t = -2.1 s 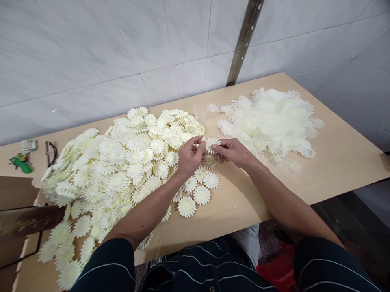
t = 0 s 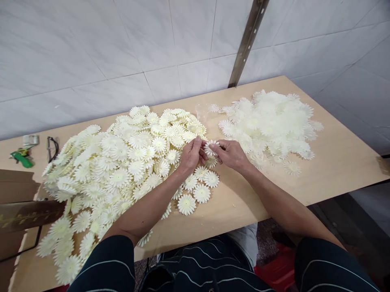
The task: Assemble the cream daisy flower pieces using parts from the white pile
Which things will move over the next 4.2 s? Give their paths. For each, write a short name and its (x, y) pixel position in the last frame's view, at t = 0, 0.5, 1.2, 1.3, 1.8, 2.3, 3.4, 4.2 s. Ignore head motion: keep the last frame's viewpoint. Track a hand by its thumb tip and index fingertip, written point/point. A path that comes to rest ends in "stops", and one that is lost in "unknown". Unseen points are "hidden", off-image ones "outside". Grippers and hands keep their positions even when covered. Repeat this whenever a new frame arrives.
left hand: (202, 130)/(206, 144) (210, 138)/(204, 145) (213, 140)/(206, 147) (215, 141)/(206, 150) (209, 142)/(202, 151) (209, 138)/(204, 154) (211, 139)/(205, 140) (217, 145)/(211, 151)
right hand: (206, 143)/(219, 157) (207, 144)/(214, 155) (206, 146)/(216, 156) (208, 143)/(217, 154) (203, 146)/(210, 154) (204, 146)/(212, 157) (210, 141)/(216, 154) (220, 134)/(215, 154)

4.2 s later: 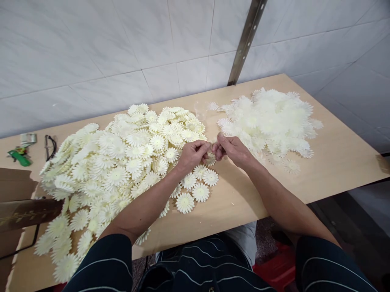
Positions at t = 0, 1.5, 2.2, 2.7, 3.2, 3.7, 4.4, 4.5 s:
right hand: (219, 132)/(213, 152) (209, 141)/(212, 145) (211, 145)/(213, 147) (210, 145)/(215, 146) (210, 145)/(214, 148) (215, 150)/(220, 152) stops

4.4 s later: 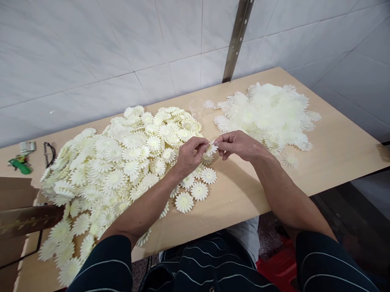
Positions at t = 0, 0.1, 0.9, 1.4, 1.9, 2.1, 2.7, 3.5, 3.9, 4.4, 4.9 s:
cream daisy flower piece: (211, 148) (212, 147) (210, 143) (208, 144) (207, 146) (207, 146) (208, 146) (207, 145) (207, 142) (207, 141) (210, 139)
right hand: (211, 149)/(213, 148) (210, 148)/(214, 147) (211, 143)/(209, 146) (211, 143)/(207, 145) (212, 143)/(208, 146) (211, 144)/(208, 147) (211, 144)/(210, 148) (210, 143)/(207, 147) (212, 143)/(208, 146) (212, 144)/(212, 148) (215, 128)/(214, 143)

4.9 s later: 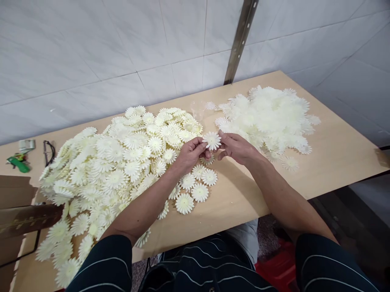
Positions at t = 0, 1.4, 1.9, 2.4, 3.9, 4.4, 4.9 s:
left hand: (214, 141)/(208, 145) (213, 147)/(206, 153) (206, 146)/(202, 150) (205, 144)/(203, 146) (204, 138)/(202, 144) stops
right hand: (217, 130)/(215, 145) (205, 138)/(218, 150) (204, 146)/(208, 150) (205, 142)/(215, 149) (206, 136)/(213, 149) (204, 141)/(215, 154) (204, 145)/(207, 148)

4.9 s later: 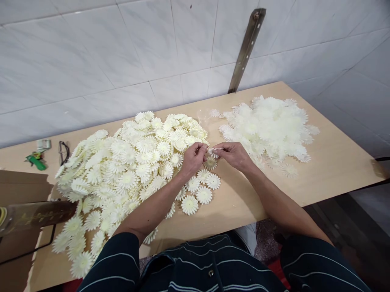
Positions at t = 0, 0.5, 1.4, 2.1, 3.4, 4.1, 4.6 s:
right hand: (210, 151)/(211, 153) (210, 148)/(215, 156) (214, 144)/(219, 150) (212, 141)/(221, 155) (212, 147)/(212, 151) (209, 146)/(214, 152) (215, 145)/(216, 150)

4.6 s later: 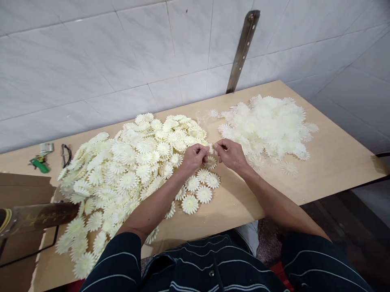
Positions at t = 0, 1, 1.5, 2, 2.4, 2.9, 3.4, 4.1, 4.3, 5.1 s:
cream daisy flower piece: (211, 149) (203, 144) (210, 143) (213, 147) (212, 147) (211, 146) (214, 147) (211, 155) (213, 154) hidden
left hand: (213, 145)/(206, 153) (204, 138)/(198, 148) (209, 142)/(204, 148) (211, 143)/(209, 151) (213, 146)/(208, 151) (217, 150)/(209, 154) (214, 147)/(210, 154) (212, 143)/(210, 154) (214, 146)/(208, 153) (203, 135)/(204, 136)
right hand: (214, 145)/(215, 150) (223, 134)/(227, 141) (238, 130)/(237, 130) (212, 143)/(216, 150) (212, 143)/(218, 153) (211, 144)/(217, 153) (217, 142)/(220, 151) (210, 147)/(217, 157) (211, 145)/(220, 155) (238, 131)/(237, 132)

